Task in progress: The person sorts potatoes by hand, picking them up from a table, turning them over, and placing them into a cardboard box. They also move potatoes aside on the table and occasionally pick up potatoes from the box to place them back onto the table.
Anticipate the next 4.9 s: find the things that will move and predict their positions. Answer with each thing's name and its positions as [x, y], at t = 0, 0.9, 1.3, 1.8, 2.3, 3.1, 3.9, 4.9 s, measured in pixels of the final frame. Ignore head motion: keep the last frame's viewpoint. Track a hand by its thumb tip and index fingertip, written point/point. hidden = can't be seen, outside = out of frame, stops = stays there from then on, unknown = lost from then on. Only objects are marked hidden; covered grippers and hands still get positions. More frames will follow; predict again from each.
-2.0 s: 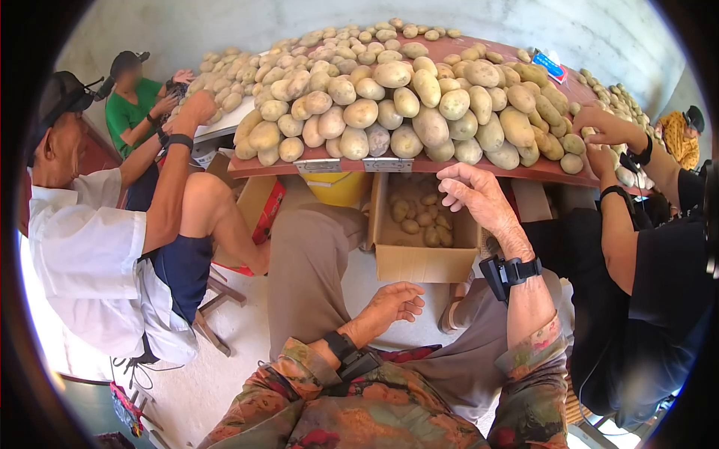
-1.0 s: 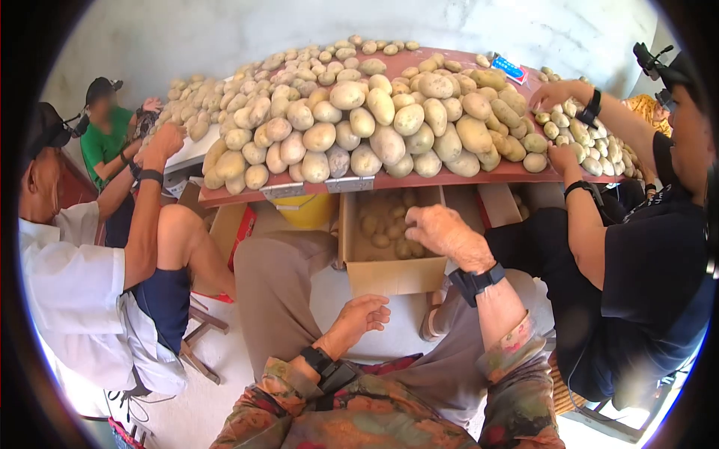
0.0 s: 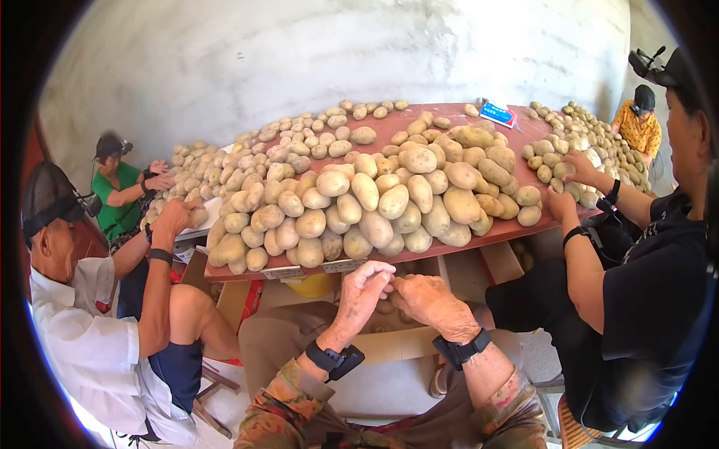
small pale oval potato: [349, 209] [372, 195] [386, 272] [387, 306] hidden hidden hidden hidden
left hand: [386, 275]/[393, 269] [398, 216]/[408, 188] [397, 288]/[387, 260] [381, 303]/[380, 298] [362, 237]/[358, 222] [384, 204]/[380, 176] [401, 280]/[404, 267] [358, 241]/[353, 216]
right hand: [394, 299]/[399, 291] [390, 313]/[393, 303] [405, 301]/[405, 295] [414, 304]/[419, 289] [401, 308]/[405, 294] [396, 312]/[401, 301] stops

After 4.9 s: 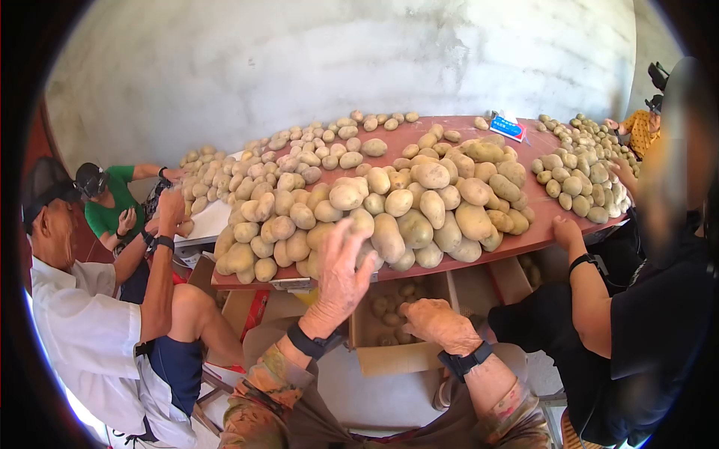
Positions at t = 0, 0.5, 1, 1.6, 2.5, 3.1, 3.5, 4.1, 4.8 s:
beige oval potato: [345, 196] [348, 194] [350, 190] [381, 322] hidden hidden hidden hidden hidden
small pale rounded potato: [362, 222] [362, 222] [362, 222] [362, 222] [362, 222] [365, 222] [368, 222] [373, 298] hidden
left hand: [371, 256]/[367, 232] [356, 218]/[356, 188] [339, 209]/[357, 187] [387, 322]/[383, 312] [396, 264]/[403, 230] [388, 266]/[399, 230] [364, 244]/[376, 219] [376, 300]/[373, 284] [345, 236]/[353, 235]
right hand: [408, 327]/[410, 317] [408, 329]/[412, 318] [408, 326]/[410, 319] [417, 322]/[422, 310] [414, 327]/[419, 316] [418, 330]/[422, 318] [400, 304]/[405, 290] [406, 292]/[413, 282] [395, 298]/[397, 282]

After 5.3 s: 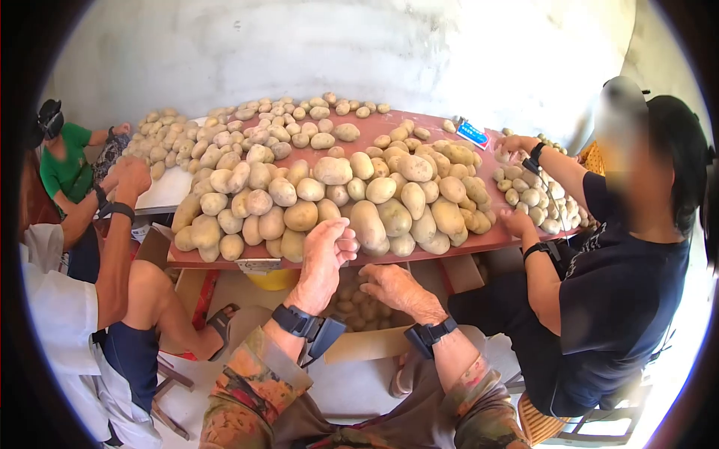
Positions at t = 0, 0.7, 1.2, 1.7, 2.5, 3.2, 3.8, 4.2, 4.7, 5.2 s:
plump tan potato: [415, 167] [415, 167] [415, 167] [415, 167] [410, 167] [418, 151] [376, 313] hidden hidden hidden
left hand: [340, 225]/[347, 221] [321, 222]/[328, 221] [319, 220]/[328, 218] [323, 225]/[331, 224] [337, 231]/[345, 228] [350, 234]/[358, 231] [342, 226]/[347, 225] [341, 226]/[347, 224] [322, 217]/[328, 213] [344, 231]/[352, 230]
right hand: [365, 289]/[366, 274] [376, 309]/[377, 292] [442, 316]/[447, 292] [411, 306]/[416, 288] [408, 178]/[416, 157] [412, 159]/[423, 140] [379, 316]/[376, 294] [400, 287]/[402, 270] [403, 214]/[411, 186] [405, 204]/[405, 183]

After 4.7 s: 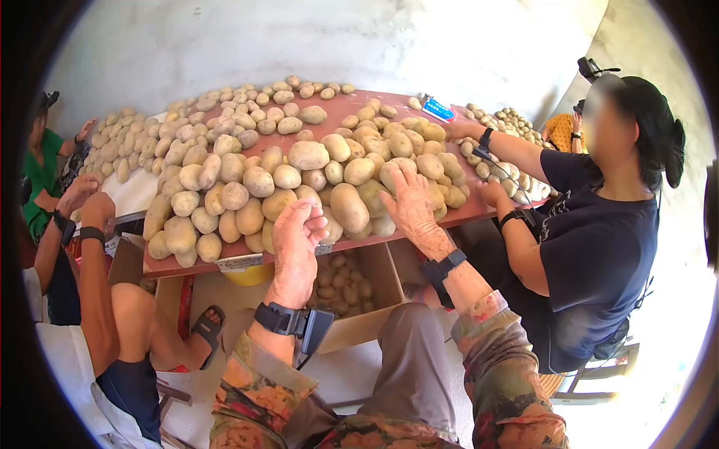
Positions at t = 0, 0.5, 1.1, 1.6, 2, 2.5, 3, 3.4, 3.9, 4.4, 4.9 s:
oblong beige potato: [391, 176] [389, 175] [379, 256] hidden hidden hidden hidden hidden hidden hidden hidden
left hand: [306, 205]/[311, 200] [330, 218]/[338, 215] [322, 214]/[328, 209] [321, 214]/[326, 211] [321, 214]/[328, 210] [335, 217]/[343, 215] [332, 215]/[340, 215] [330, 216]/[339, 216] [349, 219]/[357, 218] unknown
right hand: [385, 194]/[392, 166] [386, 184]/[385, 163] [380, 256]/[379, 235] [370, 272]/[373, 249] [334, 322]/[333, 307] [344, 321]/[347, 310] [347, 321]/[345, 322] [355, 325]/[353, 325] [345, 328]/[344, 330] [355, 309]/[359, 298] [387, 291]/[400, 279]

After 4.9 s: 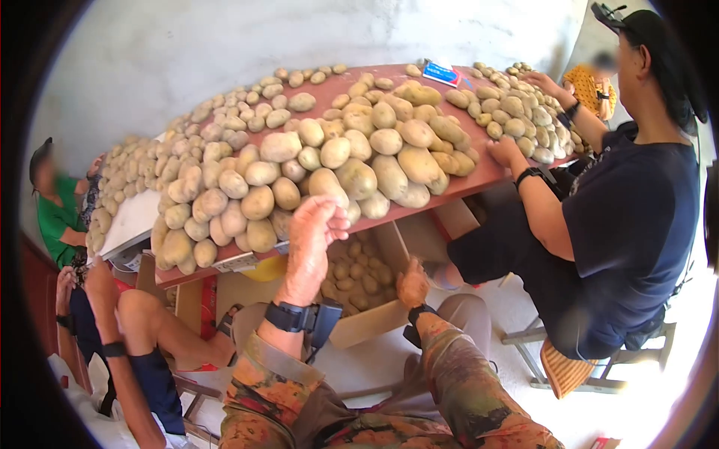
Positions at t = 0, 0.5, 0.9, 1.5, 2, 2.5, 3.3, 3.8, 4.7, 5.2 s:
large long pinkish potato: [327, 189] [327, 189] [327, 189] [324, 194] [322, 260] [329, 305] hidden hidden hidden hidden
large greenish-yellow potato: [356, 180] [356, 180] [356, 180] [356, 180] [356, 180] [356, 180] [356, 180] [356, 172] [357, 181] [343, 206]
left hand: [330, 204]/[337, 200] [310, 200]/[314, 195] [353, 215]/[336, 172] [337, 208]/[332, 181] [317, 264]/[304, 248] [326, 305]/[318, 295] [370, 230]/[362, 199] [361, 197]/[373, 165] [359, 206]/[371, 178] [348, 225]/[337, 199]

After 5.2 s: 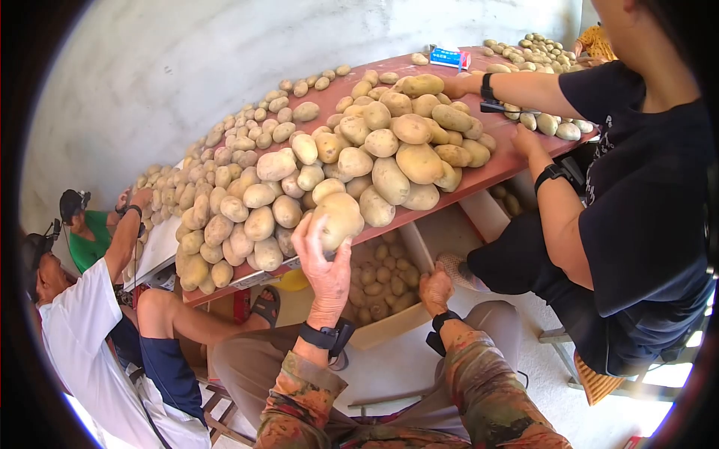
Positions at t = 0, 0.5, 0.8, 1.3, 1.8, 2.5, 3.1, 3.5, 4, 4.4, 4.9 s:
large greenish-yellow potato: [336, 221] [356, 284] [364, 300] hidden hidden hidden hidden hidden hidden hidden hidden
smooth pale yellow potato: [328, 190] [328, 190] [328, 190] [328, 190] [328, 190] [318, 183] [376, 276] hidden hidden hidden hidden
rounded tan potato: [355, 162] [355, 162] [355, 162] [355, 162] [355, 162] [355, 162] [355, 162] [355, 162] [356, 159] [356, 158] [366, 200]
left hand: [343, 240]/[324, 216] [335, 287]/[333, 270] [346, 299]/[345, 293] [381, 310]/[378, 302] [341, 232]/[331, 204] [334, 200]/[338, 183] [379, 283]/[387, 259] [387, 252]/[390, 240] [363, 178]/[362, 141] [354, 180]/[354, 168] [370, 221]/[371, 185]

